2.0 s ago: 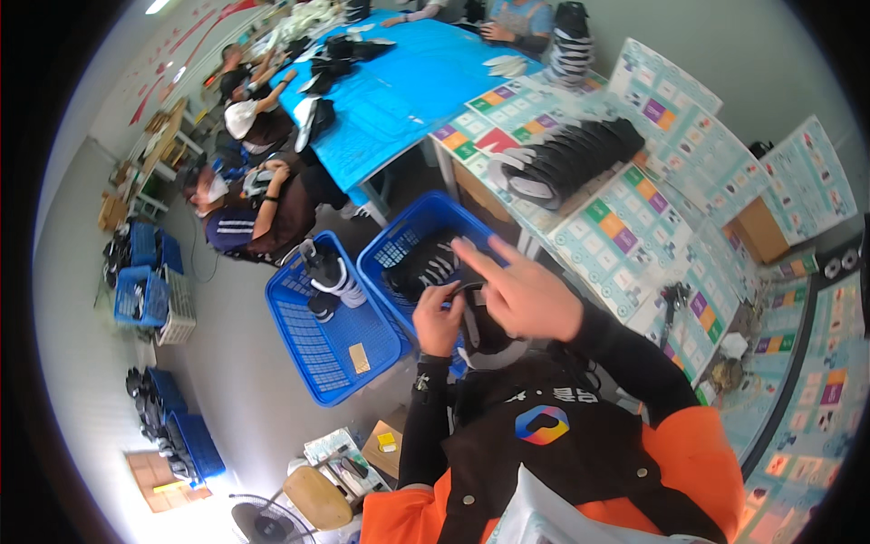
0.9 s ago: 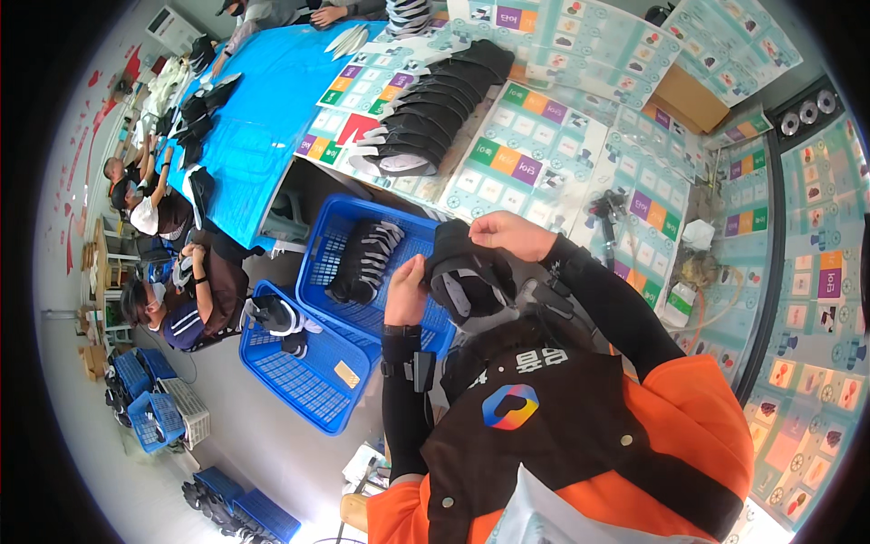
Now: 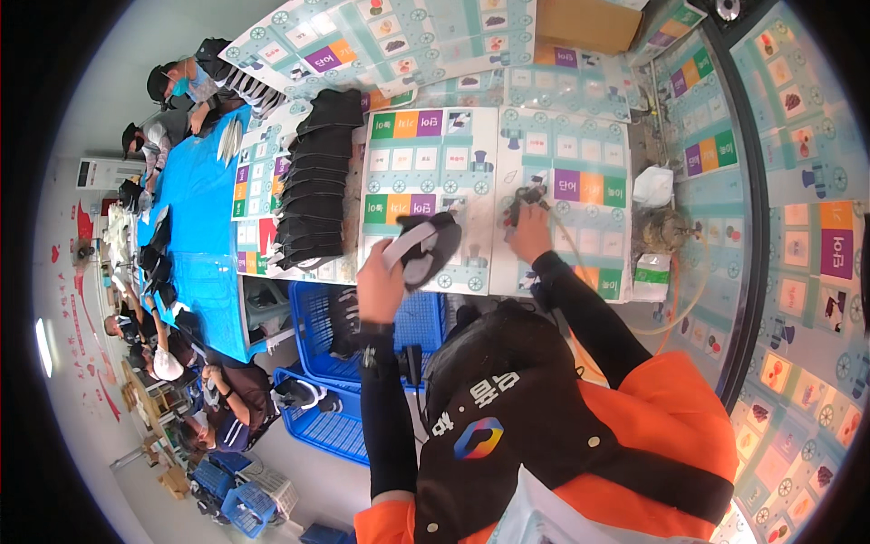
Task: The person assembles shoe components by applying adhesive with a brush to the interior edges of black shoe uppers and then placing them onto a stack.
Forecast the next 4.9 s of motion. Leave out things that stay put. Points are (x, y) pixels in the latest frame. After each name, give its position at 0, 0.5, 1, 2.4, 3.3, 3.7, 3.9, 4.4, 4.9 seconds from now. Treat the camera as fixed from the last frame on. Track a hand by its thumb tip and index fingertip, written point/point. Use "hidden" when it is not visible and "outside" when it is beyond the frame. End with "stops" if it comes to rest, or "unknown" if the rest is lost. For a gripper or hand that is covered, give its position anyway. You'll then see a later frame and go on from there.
black shoe upper with gray lining: (424, 250) (426, 226) (434, 225) (433, 224) (441, 222) (420, 233) (417, 264) (144, 253) (144, 253)
adhesive spray gun with hose: (523, 207) (526, 210) (475, 242) (465, 245) (475, 243) (472, 251) (543, 211) (529, 203) (517, 221)
left hand: (397, 257)/(390, 243) (406, 220)/(403, 210) (420, 223)/(419, 211) (415, 217)/(410, 207) (423, 214)/(420, 206) (398, 241)/(392, 238) (382, 269)/(379, 274) (286, 291)/(270, 291) (307, 258)/(306, 252)
right hand: (512, 231)/(523, 206) (529, 224)/(528, 214) (481, 254)/(480, 246) (474, 256)/(473, 250) (485, 251)/(485, 248) (477, 266)/(475, 256) (539, 233)/(542, 215) (517, 230)/(515, 222) (531, 258)/(528, 249)

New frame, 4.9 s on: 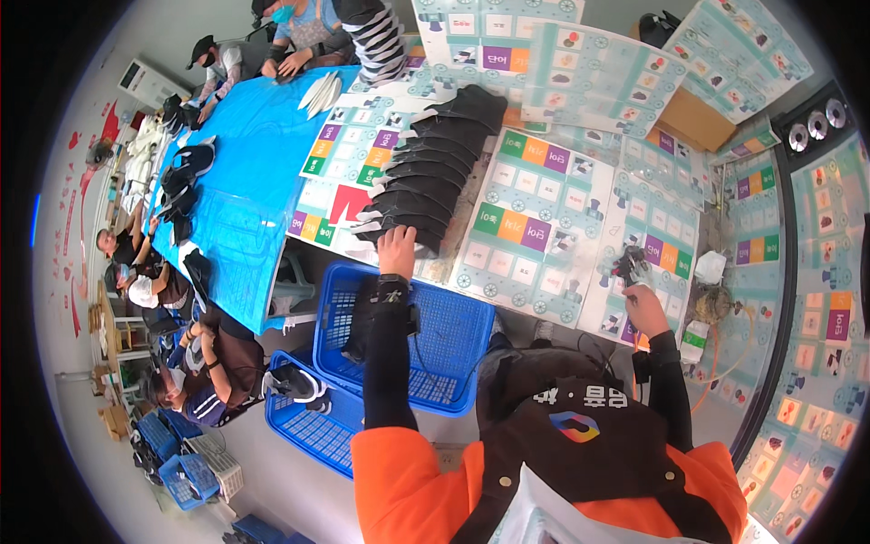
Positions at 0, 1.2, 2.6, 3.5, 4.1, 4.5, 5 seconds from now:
adhesive spray gun with hose: (631, 268) (642, 265) (642, 265) (642, 265) (624, 260) (606, 275) (601, 284)
black shoe upper with gray lining: (405, 242) (565, 290) (528, 301) (533, 261) (571, 257) (576, 257) (580, 258)
black shoe upper with gray lining: (409, 222) (414, 245) (422, 247) stops
left hand: (410, 239)/(412, 233) (434, 280)/(395, 249) (509, 282)/(506, 283) (489, 278)/(473, 241) (568, 247)/(552, 248) (574, 250)/(559, 250) (577, 251)/(562, 251)
right hand: (629, 302)/(627, 294) (603, 269)/(607, 262) (547, 289)/(551, 288) (585, 249)/(586, 226) (622, 276)/(632, 264) (606, 287)/(602, 280) (596, 298)/(594, 292)

